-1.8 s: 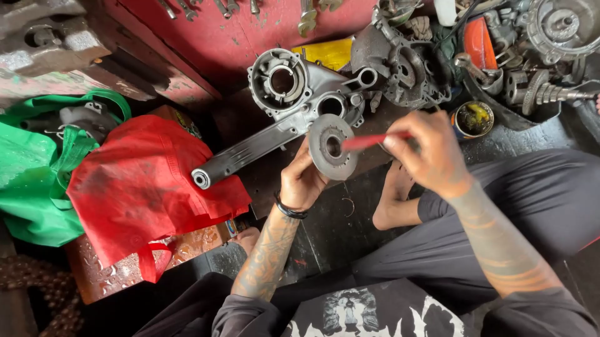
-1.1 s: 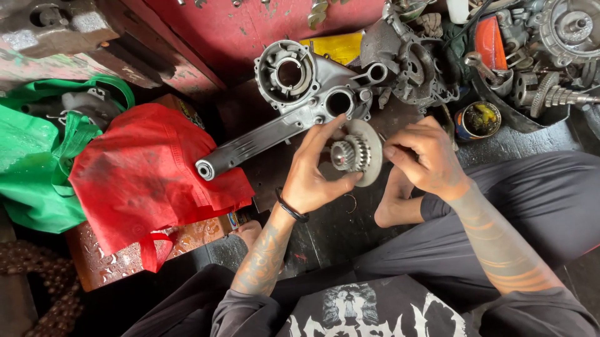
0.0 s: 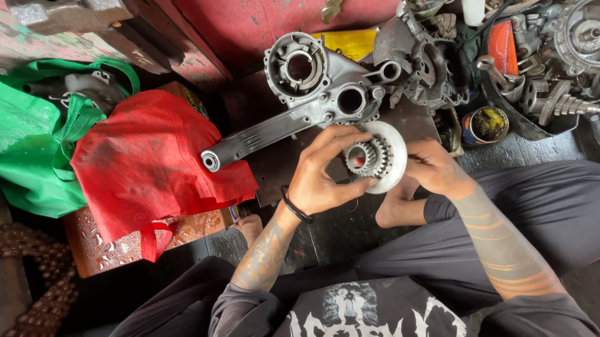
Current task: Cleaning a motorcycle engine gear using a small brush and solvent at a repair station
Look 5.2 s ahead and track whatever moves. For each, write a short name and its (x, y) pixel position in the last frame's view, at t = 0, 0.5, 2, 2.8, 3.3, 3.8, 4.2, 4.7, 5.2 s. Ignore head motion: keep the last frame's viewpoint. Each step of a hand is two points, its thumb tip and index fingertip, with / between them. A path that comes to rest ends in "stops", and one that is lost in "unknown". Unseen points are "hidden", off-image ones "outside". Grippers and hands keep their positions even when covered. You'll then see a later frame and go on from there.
metal gear with round flat plate: (376, 157) (380, 158) (386, 182) (349, 150) (350, 151) (353, 154) (351, 158) (347, 158) (352, 163)
red toothbrush: hidden hidden hidden (412, 128) (407, 144) (390, 171) (388, 170) (393, 154) (391, 150)
left hand: (373, 179)/(369, 134) (376, 178)/(372, 135) (376, 203)/(382, 160) (339, 165)/(348, 121) (330, 162)/(346, 138) (332, 161)/(349, 152) (324, 156)/(341, 163) (330, 151)/(352, 158) (338, 143)/(357, 153)
right hand: (396, 161)/(396, 171) (400, 154)/(399, 168) (388, 183)/(384, 185) (426, 119)/(427, 122) (413, 131)/(414, 141) (391, 159)/(401, 163) (389, 156)/(402, 164) (398, 138)/(412, 148) (392, 145)/(414, 145)

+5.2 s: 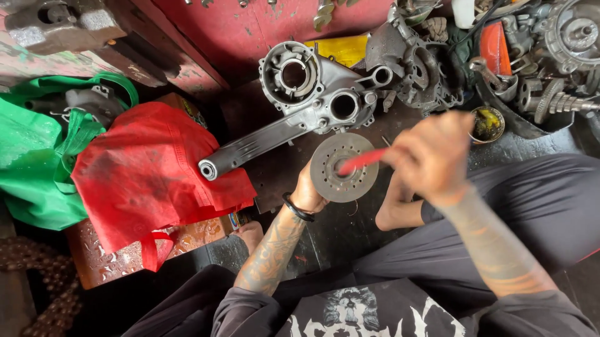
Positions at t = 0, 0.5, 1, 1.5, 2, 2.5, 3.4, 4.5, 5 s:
metal gear with round flat plate: (344, 168) (352, 166) (356, 167) (360, 168) (357, 166) (352, 166) (360, 169) (356, 166) (358, 163)
red toothbrush: (381, 154) (376, 161) (385, 160) (392, 156) (383, 152) (422, 120) (387, 150) (395, 135) (383, 152)
left hand: (330, 149)/(349, 158) (341, 142)/(356, 156) (342, 149)/(349, 170) (346, 148)/(354, 171) (346, 146)/(354, 168) (342, 137)/(352, 160) (350, 144)/(356, 165) (336, 147)/(344, 161) (350, 143)/(348, 166)
right hand: (380, 150)/(403, 149) (376, 158)/(397, 152) (370, 160)/(402, 154) (368, 166)/(410, 143) (350, 172)/(382, 149) (402, 120)/(436, 111) (357, 160)/(389, 141) (368, 139)/(395, 128) (353, 163)/(387, 148)

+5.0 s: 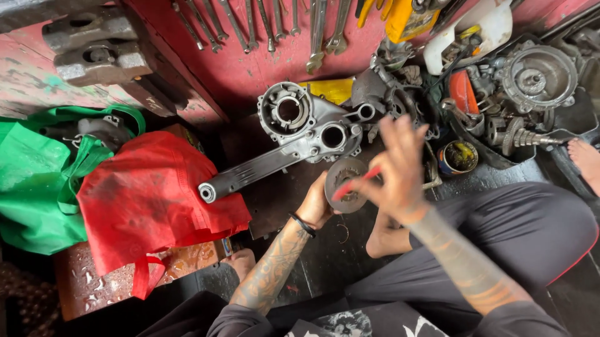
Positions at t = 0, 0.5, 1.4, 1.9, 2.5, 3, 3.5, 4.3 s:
metal gear with round flat plate: (347, 185) (346, 184) (337, 178) (333, 178) (331, 178) (335, 178) (340, 180) (342, 180)
red toothbrush: (368, 175) (372, 170) (364, 187) (392, 152) (382, 157) (362, 184) (390, 151) (372, 176)
left hand: (339, 168)/(338, 188) (337, 166)/(336, 185) (327, 166)/(335, 181) (323, 163)/(331, 178) (322, 155)/(331, 172) (321, 149)/(331, 167) (330, 153)/(334, 174) (333, 154)/(336, 175)
right hand: (342, 184)/(372, 172) (348, 179)/(378, 165) (339, 198)/(369, 179) (373, 153)/(400, 147) (360, 159)/(388, 154) (339, 189)/(371, 177) (371, 149)/(397, 146) (351, 184)/(385, 172)

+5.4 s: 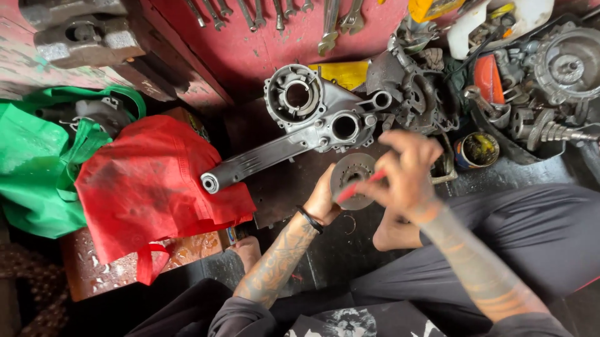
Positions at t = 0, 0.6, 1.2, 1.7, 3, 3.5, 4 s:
red toothbrush: (373, 178) (371, 183) (395, 161) (391, 165) (391, 154) (375, 175) (426, 132)
left hand: (345, 153)/(345, 175) (345, 154)/(344, 175) (350, 154)/(347, 176) (358, 160)/(355, 182) (343, 159)/(345, 180) stops
right hand: (350, 186)/(383, 172) (348, 192)/(381, 174) (376, 165)/(411, 158) (366, 171)/(399, 161) (372, 156)/(403, 151) (349, 188)/(384, 171) (410, 126)/(439, 130)

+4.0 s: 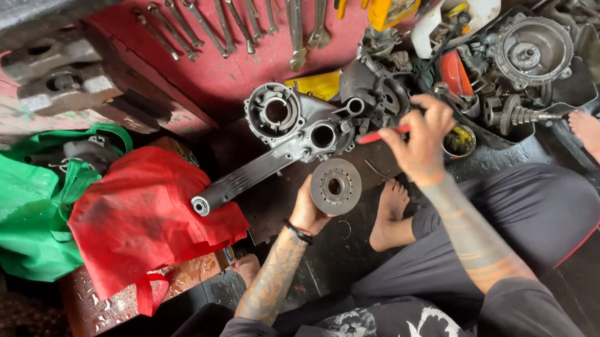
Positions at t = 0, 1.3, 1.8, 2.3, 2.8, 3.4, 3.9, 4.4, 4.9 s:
red toothbrush: (395, 131) (393, 137) (365, 190) (398, 136) (363, 186) (384, 143) (362, 181) (398, 137) (359, 188)
right hand: (379, 128)/(406, 128) (377, 135)/(403, 135) (346, 203)/(373, 182) (381, 135)/(411, 135) (344, 203)/(371, 180) (366, 142)/(393, 141) (335, 195)/(363, 176) (380, 137)/(403, 134) (334, 206)/(358, 181)

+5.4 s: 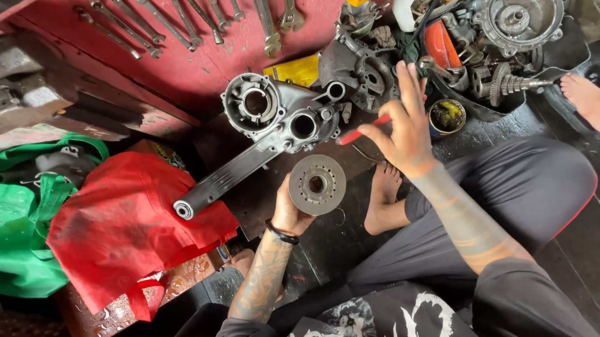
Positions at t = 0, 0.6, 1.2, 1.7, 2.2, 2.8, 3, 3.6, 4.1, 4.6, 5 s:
red toothbrush: (377, 123) (358, 146) (344, 183) (380, 119) (341, 184) (360, 141) (350, 138) (333, 184) (365, 120) (331, 192) (333, 176)
left hand: (299, 157)/(310, 180) (305, 162)/(317, 183) (300, 162)/(313, 181) (302, 166)/(311, 186) (302, 158)/(313, 175) (304, 169)/(308, 187) (306, 168)/(309, 186) (310, 163)/(315, 183) (309, 170)/(315, 189) (304, 163)/(307, 181) (298, 155)/(302, 178)
right hand: (360, 127)/(382, 120) (333, 157)/(361, 143) (316, 202)/(343, 176) (366, 119)/(394, 118) (320, 194)/(347, 177) (350, 136)/(369, 140) (335, 137)/(358, 135) (312, 209)/(331, 183) (351, 120)/(374, 115) (310, 208)/(333, 186) (311, 192)/(341, 169)

